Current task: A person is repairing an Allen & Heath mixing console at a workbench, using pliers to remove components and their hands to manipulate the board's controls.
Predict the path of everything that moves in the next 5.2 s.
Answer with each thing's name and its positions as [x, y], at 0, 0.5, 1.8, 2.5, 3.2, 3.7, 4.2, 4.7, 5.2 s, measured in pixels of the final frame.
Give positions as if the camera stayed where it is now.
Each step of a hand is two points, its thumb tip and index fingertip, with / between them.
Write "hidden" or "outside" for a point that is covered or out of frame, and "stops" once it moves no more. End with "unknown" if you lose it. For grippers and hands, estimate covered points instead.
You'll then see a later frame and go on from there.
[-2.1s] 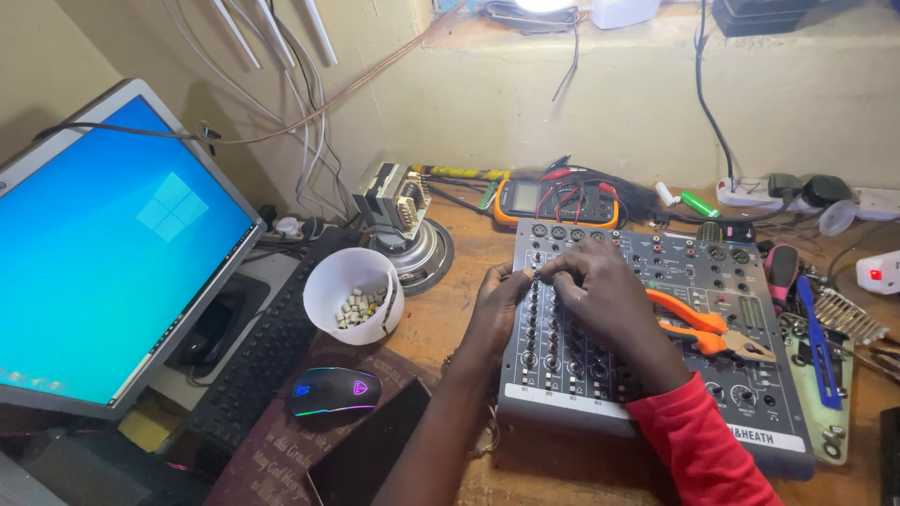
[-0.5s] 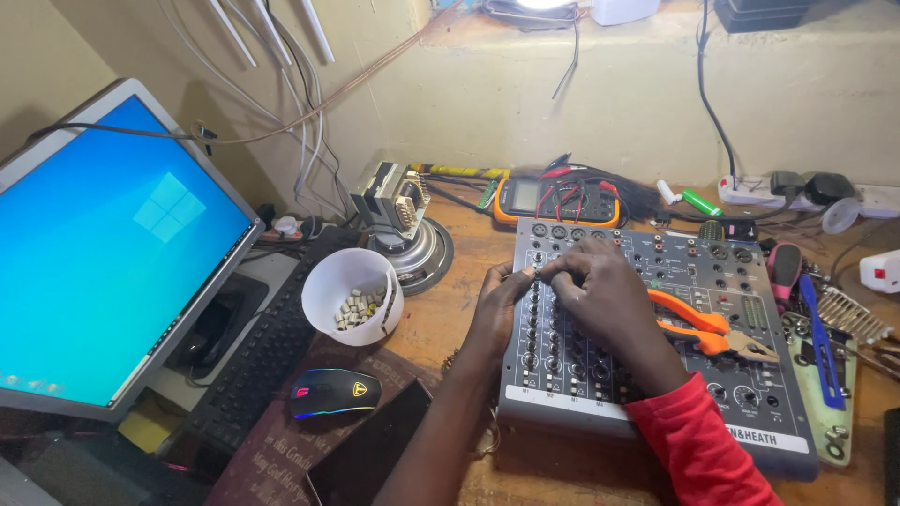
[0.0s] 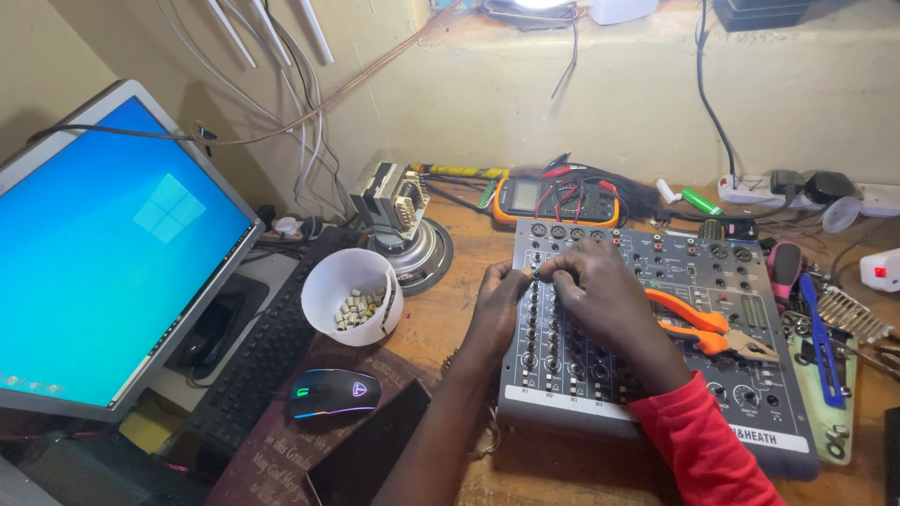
right hand: [563, 276]/[544, 276] [562, 274]/[543, 274] [561, 275]/[544, 277] [563, 273]/[546, 275] [569, 276]/[548, 280] [563, 282]/[548, 286] [549, 279]/[542, 273] [553, 281]/[540, 271] [627, 303]/[632, 241]

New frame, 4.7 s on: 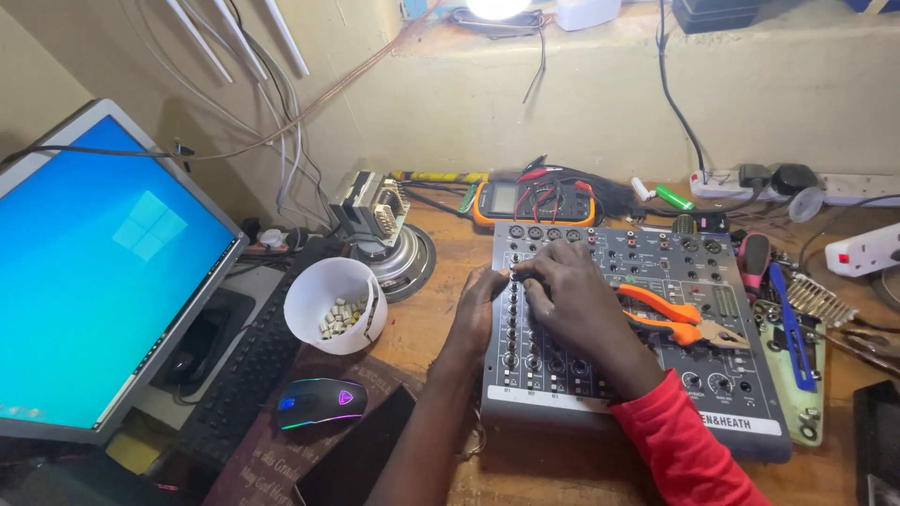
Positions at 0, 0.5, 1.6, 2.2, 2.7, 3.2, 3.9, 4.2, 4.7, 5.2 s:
orange-handled pliers: [683, 323] [683, 323] [506, 242] [517, 236] [544, 221] [525, 227] [511, 234] [508, 242] [519, 238] [507, 230]
left hand: [512, 271]/[507, 268] [506, 274]/[507, 276] [501, 282]/[508, 295] [507, 270]/[515, 288] [511, 267]/[507, 276] [495, 273]/[508, 281] [493, 278]/[504, 286] [496, 273]/[514, 281] [486, 278]/[499, 284] [486, 278]/[493, 285]
right hand: [529, 281]/[516, 272] [600, 299]/[602, 239] [504, 206]/[502, 162] [517, 225]/[507, 170] [598, 154]/[577, 126] [548, 172]/[528, 143] [524, 194]/[500, 174] [511, 221]/[493, 191] [518, 195]/[545, 169] [522, 181]/[507, 150]

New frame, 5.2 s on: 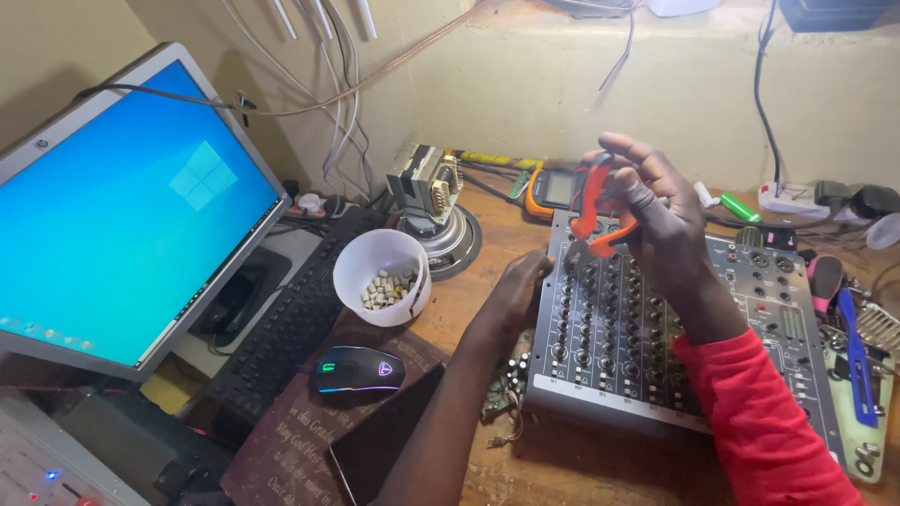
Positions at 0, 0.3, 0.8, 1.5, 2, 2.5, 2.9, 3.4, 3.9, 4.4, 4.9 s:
orange-handled pliers: [598, 222] [594, 231] [614, 222] [597, 230] [670, 225] [689, 267] [703, 297] [719, 332] [719, 332] [719, 332] [654, 245]
left hand: [549, 269]/[554, 276] [554, 268]/[559, 276] [550, 267]/[559, 277] [550, 271]/[560, 277] [564, 273]/[571, 269] [571, 269]/[573, 267] [573, 256]/[576, 259] [587, 258]/[586, 262] [578, 272]/[581, 259] [584, 268]/[582, 259] [553, 269]/[560, 269]
right hand: [623, 172]/[603, 137] [604, 205]/[584, 169] [610, 199]/[647, 179] [630, 196]/[607, 147] [712, 163]/[712, 138] [605, 266]/[585, 263] [611, 266]/[590, 260] [587, 283]/[579, 271] [595, 267]/[587, 272] [592, 258]/[589, 277] [643, 263]/[637, 238]

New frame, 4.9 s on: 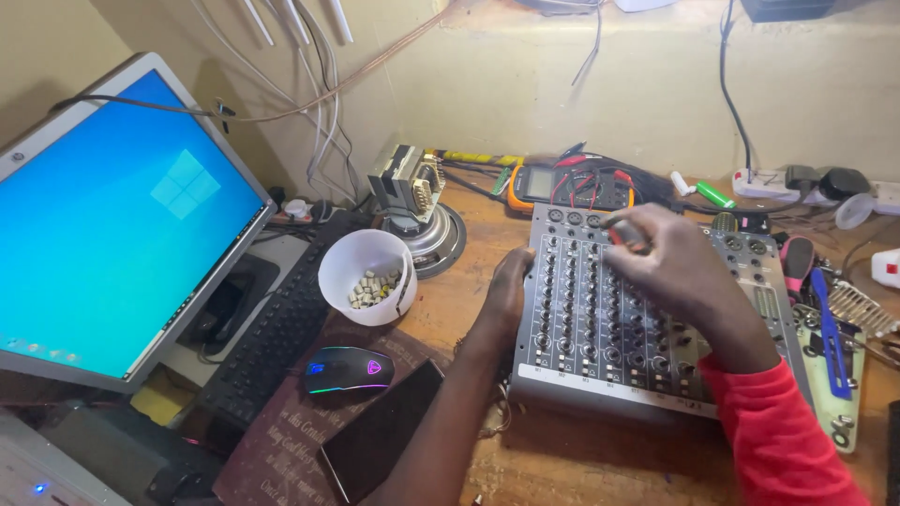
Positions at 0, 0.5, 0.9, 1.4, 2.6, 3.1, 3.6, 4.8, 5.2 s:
orange-handled pliers: [622, 238] [574, 207] [567, 220] [562, 223] [574, 218] [562, 221] [548, 227] [557, 230] [571, 222]
left hand: [528, 265]/[536, 265] [522, 253]/[512, 271] [523, 252]/[519, 272] [533, 250]/[541, 240] [531, 259]/[537, 248] [530, 256]/[535, 246] [538, 255]/[556, 245] [532, 257]/[542, 254] [527, 258]/[536, 265]
right hand: [611, 254]/[605, 231] [584, 170]/[584, 129] [579, 197]/[585, 146] [570, 220]/[580, 142] [594, 187]/[598, 142] [585, 201]/[576, 142] [547, 222]/[534, 170] [559, 216]/[557, 172] [570, 187]/[607, 152]

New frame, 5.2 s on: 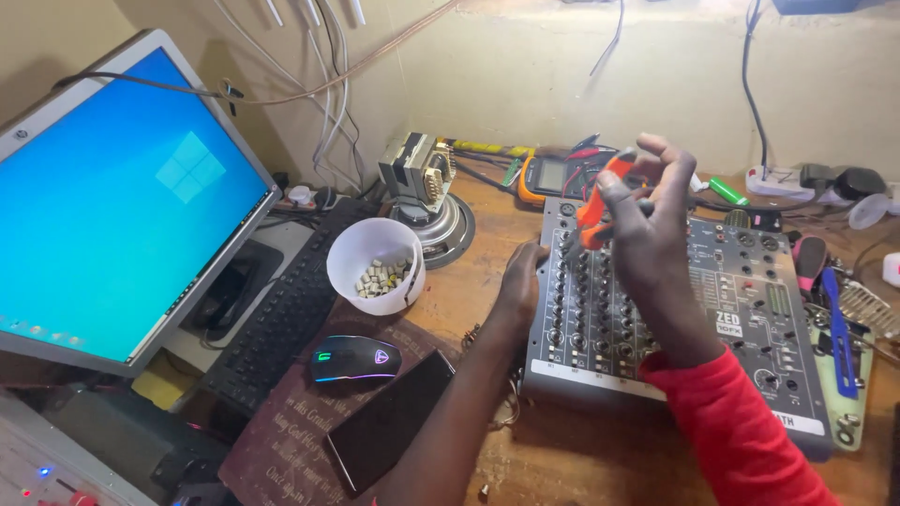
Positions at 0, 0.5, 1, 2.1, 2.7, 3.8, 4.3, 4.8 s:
orange-handled pliers: [598, 211] [580, 212] [578, 220] [603, 220] [599, 219] [607, 237] [596, 232] [593, 230]
left hand: [546, 247]/[554, 254] [547, 248]/[554, 250] [557, 260]/[564, 265] [556, 253]/[578, 262] [547, 248]/[563, 260] [548, 252]/[543, 266] [545, 250]/[545, 264] [544, 252]/[532, 267]
right hand: [601, 175]/[638, 140] [594, 182]/[596, 122] [591, 214]/[580, 138] [613, 174]/[596, 155] [608, 185]/[595, 130] [628, 213]/[627, 154] [607, 216]/[587, 164] [607, 211]/[587, 166]

